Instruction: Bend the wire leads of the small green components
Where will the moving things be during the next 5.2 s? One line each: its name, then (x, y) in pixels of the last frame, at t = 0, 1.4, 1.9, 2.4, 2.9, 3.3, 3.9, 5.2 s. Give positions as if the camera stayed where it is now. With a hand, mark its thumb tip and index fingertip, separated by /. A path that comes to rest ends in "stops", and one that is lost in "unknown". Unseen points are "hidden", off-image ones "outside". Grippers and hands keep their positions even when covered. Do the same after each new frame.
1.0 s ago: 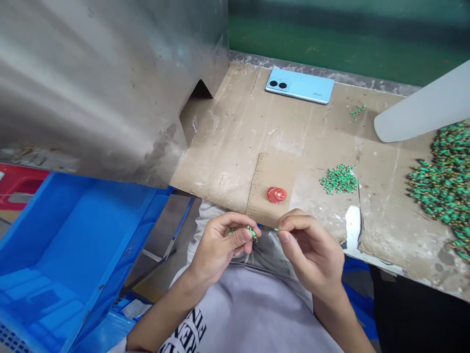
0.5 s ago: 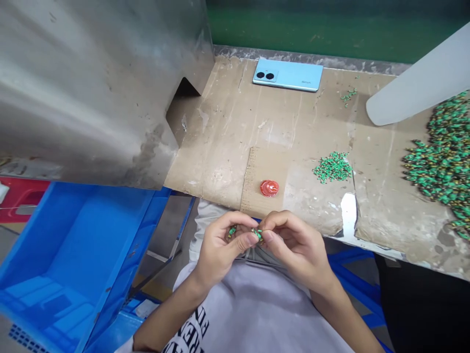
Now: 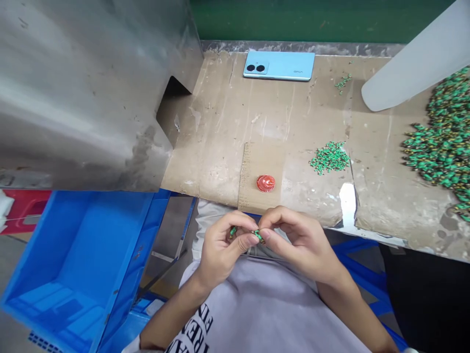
green and gold component: (257, 235) (257, 241) (264, 241) (264, 245) (275, 248) (272, 240) (269, 242) (285, 232)
green and gold component: (233, 231) (233, 234) (239, 238) (232, 240) (236, 243) (240, 245) (241, 243) (251, 239)
left hand: (262, 236)/(258, 234) (259, 241)/(252, 241) (265, 246)/(256, 239) (272, 253)/(259, 246) (282, 256)/(277, 247) (268, 242)/(276, 240) (261, 239)/(273, 245) (276, 231)/(275, 218)

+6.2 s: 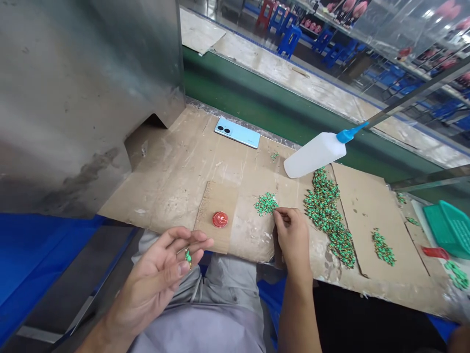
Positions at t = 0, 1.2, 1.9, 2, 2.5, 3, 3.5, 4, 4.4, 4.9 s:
green and gold component: (188, 257) (195, 269) (194, 254) (194, 252) (193, 243) (191, 233) (187, 230) (169, 230) (172, 239) (169, 236)
tiny green piece with wire lead: hidden hidden (221, 254) (219, 253) (231, 227) (229, 222) (227, 222) (209, 246) (211, 248) (213, 250)
left hand: (192, 259)/(185, 237) (220, 258)/(226, 264) (215, 258)/(220, 264) (214, 256)/(218, 263) (205, 244)/(215, 230) (194, 234)/(200, 224) (192, 231)/(195, 226) (175, 230)/(176, 227) (178, 238)/(180, 237) (175, 237)/(176, 229)
right hand: (275, 211)/(273, 212) (226, 257)/(223, 260) (226, 255)/(219, 258) (225, 254)/(217, 257) (234, 231)/(231, 234) (232, 224)/(228, 228) (231, 225)/(228, 228) (216, 245)/(212, 250) (199, 248)/(196, 254) (199, 248)/(198, 257)

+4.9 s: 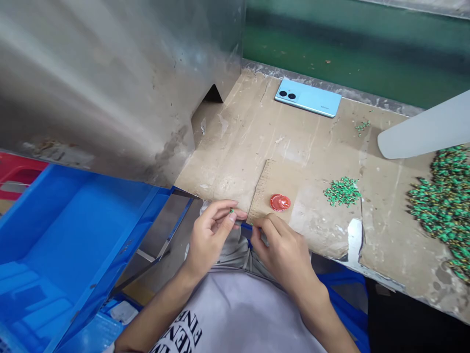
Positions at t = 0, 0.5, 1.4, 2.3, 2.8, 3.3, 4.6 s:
green and gold component: (231, 211) (250, 225) (271, 239) (279, 247) (279, 251) (281, 253) (282, 257)
tiny green piece with wire lead: (278, 232) (282, 235) (294, 245) hidden hidden hidden hidden
left hand: (238, 212)/(237, 205) (256, 225)/(252, 222) (275, 239)/(272, 231) (277, 247)/(283, 244) (277, 249)/(288, 249) (279, 253)/(284, 251) (275, 256)/(286, 256)
right hand: (258, 226)/(256, 234) (284, 238)/(284, 245) (294, 246)/(297, 253) (285, 245)/(284, 254) (286, 248)/(282, 255) (288, 254)/(281, 259) (291, 264)/(287, 268)

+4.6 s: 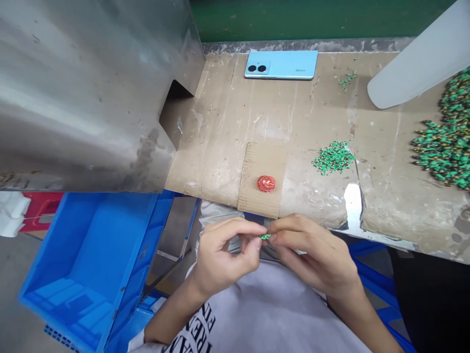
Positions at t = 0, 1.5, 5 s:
left hand: (260, 238)/(268, 236) (260, 252)/(256, 251) unknown
right hand: (276, 242)/(268, 246) (282, 250)/(262, 253) (346, 168)/(337, 172)

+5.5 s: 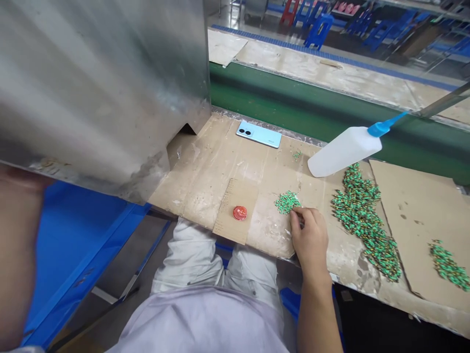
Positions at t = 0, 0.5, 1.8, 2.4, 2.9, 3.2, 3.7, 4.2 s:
bunch of green and gold components: hidden hidden hidden (230, 247) (229, 249) (227, 245) (223, 237) (203, 227)
tiny green piece with wire lead: hidden hidden hidden hidden hidden hidden (244, 235) (250, 214)
right hand: (293, 211)/(290, 212) (295, 212)/(296, 214) (295, 227)/(293, 222) (253, 244)/(248, 239) (254, 247)/(248, 242) (252, 246)/(246, 239) (245, 237)/(242, 236) (253, 217)/(251, 218)

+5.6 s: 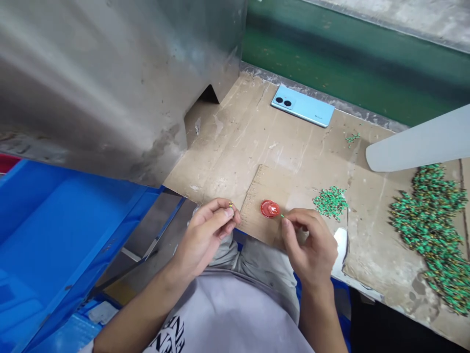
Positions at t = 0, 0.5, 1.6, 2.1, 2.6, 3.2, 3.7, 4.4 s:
bunch of green and gold components: hidden hidden (234, 241) (232, 248) (237, 249) (242, 250) (243, 252) (241, 257)
green and gold component: (231, 206) hidden (258, 242) (264, 255) (267, 263) (268, 265) (268, 266) (268, 273)
tiny green piece with wire lead: (283, 217) hidden (278, 244) (273, 253) hidden hidden hidden hidden
left hand: (238, 209)/(234, 213) (231, 216)/(229, 217) (260, 245)/(253, 240) (264, 254)/(267, 250) (268, 263)/(268, 259) (268, 264)/(263, 260) (272, 265)/(260, 263) (266, 283)/(262, 267)
right hand: (283, 221)/(281, 224) (250, 232)/(246, 237) (277, 245)/(277, 250) (274, 252)/(273, 260) (271, 258)/(270, 265) (274, 267)/(267, 271) (266, 275)/(268, 268) (273, 284)/(276, 280)

